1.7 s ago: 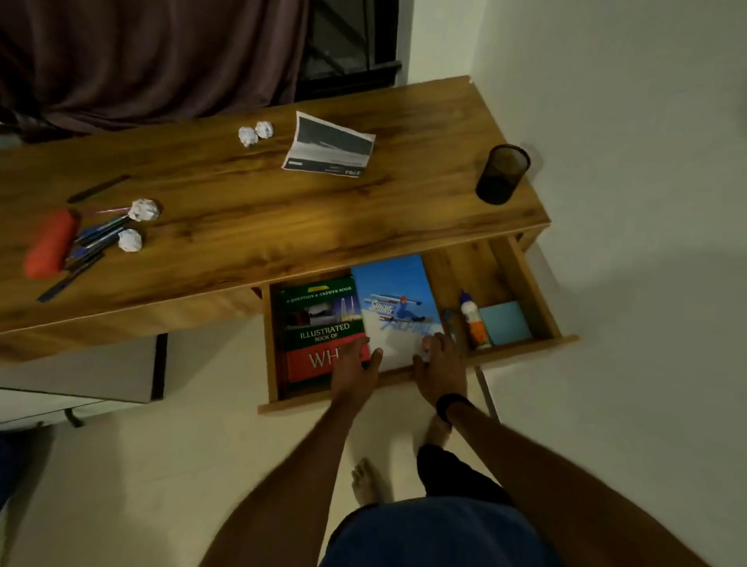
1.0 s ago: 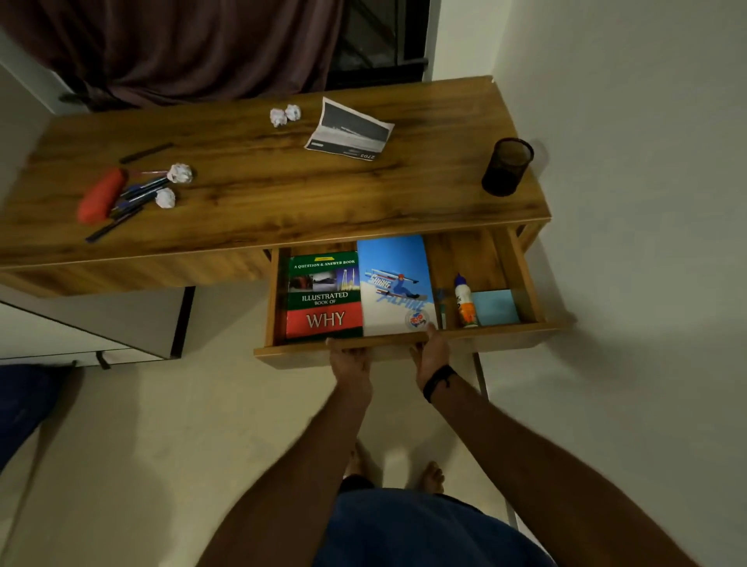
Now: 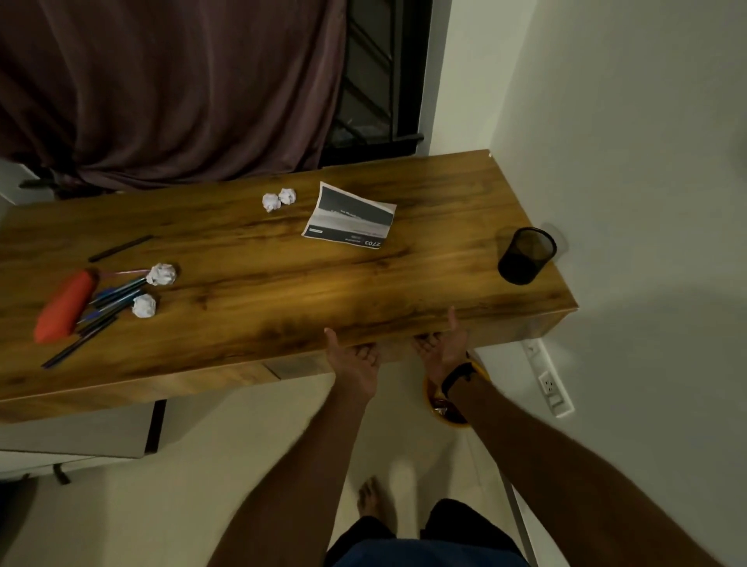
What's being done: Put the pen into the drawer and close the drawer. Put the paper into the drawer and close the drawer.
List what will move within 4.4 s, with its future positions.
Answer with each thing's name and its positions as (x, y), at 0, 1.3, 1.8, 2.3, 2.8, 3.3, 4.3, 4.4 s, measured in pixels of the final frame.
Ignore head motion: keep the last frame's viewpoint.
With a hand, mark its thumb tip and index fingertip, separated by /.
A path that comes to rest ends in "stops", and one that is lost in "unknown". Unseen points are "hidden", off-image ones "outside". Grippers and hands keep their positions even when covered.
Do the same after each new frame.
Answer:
left hand: (332, 326)/(363, 338) (300, 296)/(300, 300) (272, 289)/(272, 291) (205, 308)/(202, 308) (132, 311)/(139, 314) (151, 313)/(150, 310) (298, 240)/(289, 240) (295, 243)/(288, 239)
right hand: (449, 309)/(433, 319) (321, 304)/(325, 297) (289, 298)/(294, 288) (222, 299)/(227, 292) (167, 316)/(178, 308) (187, 321)/(203, 311) (355, 223)/(365, 209) (354, 228)/(364, 207)

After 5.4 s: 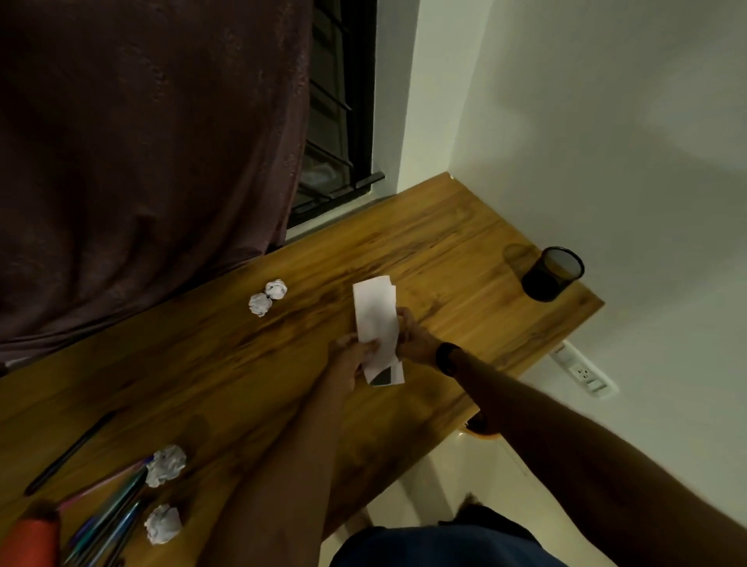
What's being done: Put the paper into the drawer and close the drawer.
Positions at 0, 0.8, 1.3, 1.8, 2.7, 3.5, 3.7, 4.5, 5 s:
wooden drawer: (471, 403) (471, 403) (471, 403) (484, 389) (505, 449) stops
folded printed paper: (377, 329) (499, 417) (504, 470) (493, 504) (574, 489) (547, 432) (567, 419) (551, 403) (510, 424)
blue book with skier cover: hidden hidden hidden hidden (496, 426) (496, 426) (506, 432) (500, 436) (509, 437)
left hand: (383, 336)/(367, 339) (506, 426)/(489, 421) (510, 482)/(495, 478) (506, 516)/(488, 511) (565, 509)/(553, 512) (513, 450)/(482, 456) (522, 453)/(475, 446) (531, 410)/(485, 410) (527, 426)/(522, 439)
right hand: (393, 355)/(394, 311) (530, 393)/(536, 392) (530, 404)/(517, 407) (488, 413)/(497, 407) (634, 443)/(613, 448) (572, 435)/(565, 419) (588, 422)/(582, 405) (570, 401)/(563, 391) (525, 423)/(519, 411)

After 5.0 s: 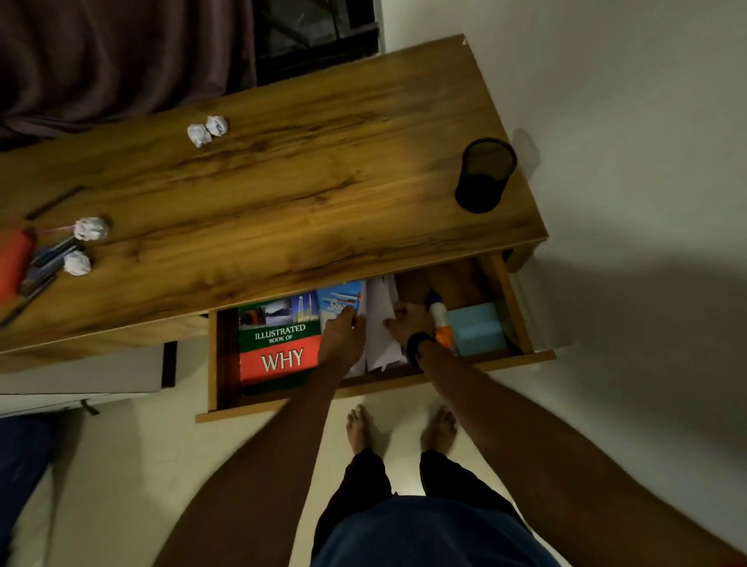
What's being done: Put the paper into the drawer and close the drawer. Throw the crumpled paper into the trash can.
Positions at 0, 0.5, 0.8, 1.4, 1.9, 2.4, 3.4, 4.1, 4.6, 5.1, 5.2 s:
wooden drawer: (371, 337) (371, 337) (371, 337) (371, 337) (363, 318) (370, 287) stops
blue book with skier cover: (342, 318) (360, 324) (352, 321) (352, 321) (352, 321) hidden hidden hidden hidden hidden hidden
pair of crumpled paper balls: (208, 131) (208, 131) (208, 131) (208, 131) (208, 131) (208, 131) (208, 131) (208, 131) (206, 130) (225, 162) (227, 176)
crumpled paper ball: (91, 229) (91, 229) (91, 229) (91, 229) (91, 229) (91, 229) (91, 229) (91, 229) (118, 200) (144, 173) (151, 172)
left hand: (361, 315)/(357, 327) (387, 333)/(378, 323) (389, 368)/(382, 353) (307, 400)/(316, 415) (274, 359)/(294, 353) (252, 275)/(287, 280) (92, 307)/(104, 312) (92, 252)/(57, 227) unknown
right hand: (383, 321)/(392, 314) (412, 299)/(414, 314) (382, 328)/(389, 334) (385, 389)/(377, 409) (364, 327)/(361, 329) (339, 247)/(350, 258) (114, 292)/(128, 296) (89, 212)/(98, 204) (165, 144)/(176, 129) (188, 162)/(207, 143) (189, 175)/(209, 161)

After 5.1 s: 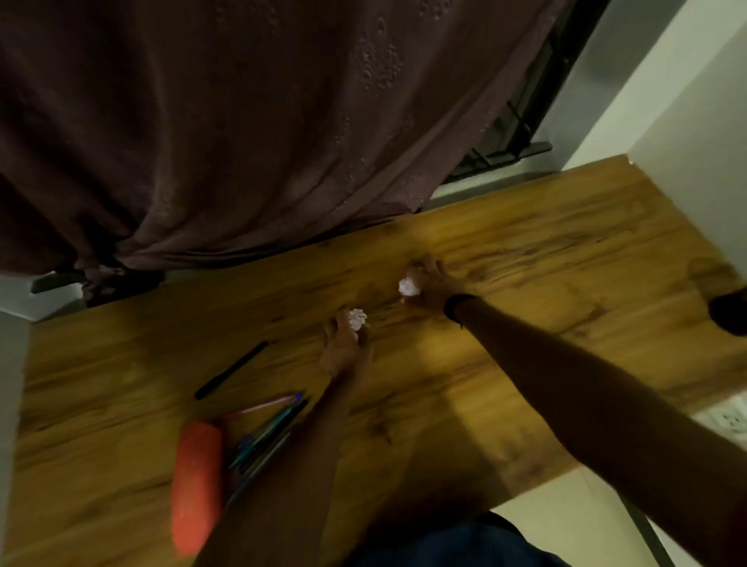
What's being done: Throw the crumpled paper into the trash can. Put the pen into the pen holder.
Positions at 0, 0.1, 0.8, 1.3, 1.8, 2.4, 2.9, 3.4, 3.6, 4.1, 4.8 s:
pair of crumpled paper balls: (411, 286) (420, 304) (667, 458) (746, 553) (644, 473) hidden hidden hidden hidden hidden hidden
crumpled paper ball: (357, 319) (368, 317) (545, 444) (683, 542) (633, 468) (606, 418) hidden hidden hidden hidden hidden
bunch of pens: (264, 438) (264, 438) (264, 438) (264, 438) (264, 438) (264, 438) (264, 438) (264, 438) (264, 438) (264, 438) (260, 453)
right hand: (404, 300)/(410, 274) (412, 316)/(420, 294) (675, 473)/(679, 457) outside (651, 465)/(656, 470) (620, 431)/(613, 435) (723, 450)/(708, 448) (653, 491)/(648, 486) (553, 526)/(539, 508) (361, 505)/(357, 483) (277, 486)/(247, 407)

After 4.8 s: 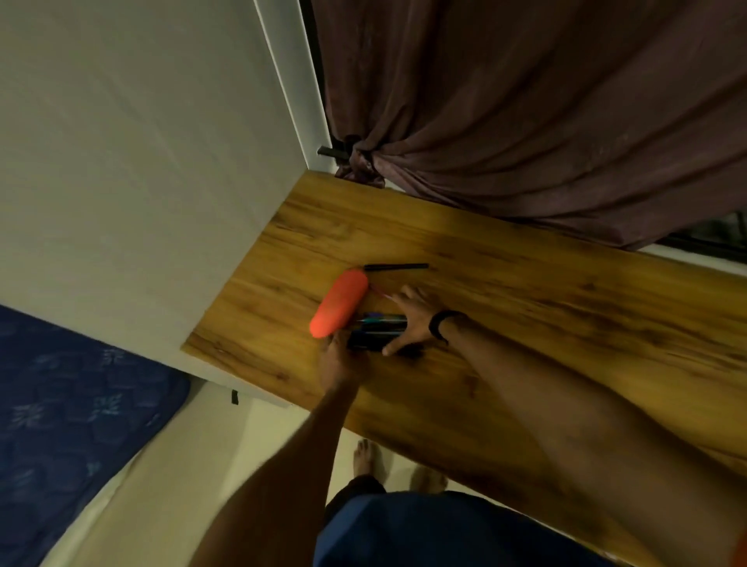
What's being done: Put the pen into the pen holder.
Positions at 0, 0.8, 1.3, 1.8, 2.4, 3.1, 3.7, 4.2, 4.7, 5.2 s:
bunch of pens: (378, 331) (435, 305) (496, 296) (513, 343) (674, 437) outside outside outside outside outside
left hand: (361, 355)/(355, 337) (391, 278)/(388, 257) unknown
right hand: (384, 351)/(393, 294) (452, 312)/(456, 289) (484, 300)/(483, 303) (491, 364)/(511, 345) (676, 481)/(707, 445) outside outside outside outside outside

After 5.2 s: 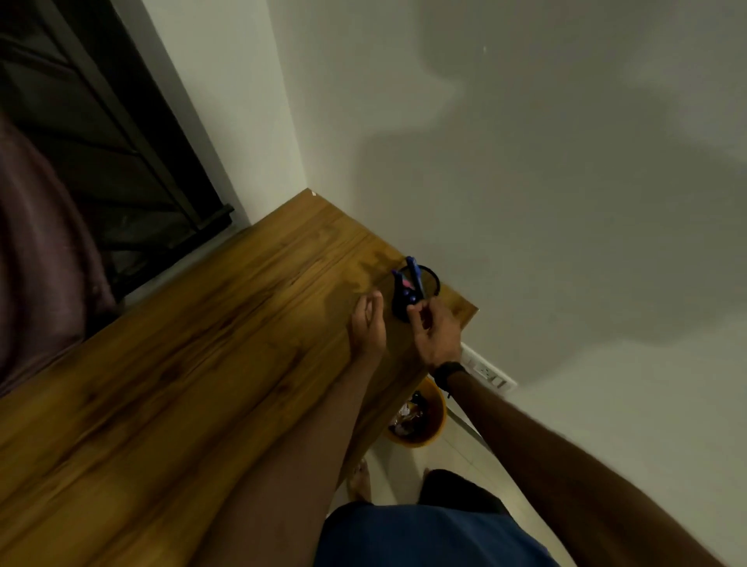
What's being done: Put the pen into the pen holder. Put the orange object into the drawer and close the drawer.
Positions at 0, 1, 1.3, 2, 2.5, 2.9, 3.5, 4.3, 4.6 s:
left hand: (378, 297)/(383, 296) outside outside outside outside outside outside outside outside
right hand: (413, 306)/(416, 313) outside outside outside outside outside outside outside outside

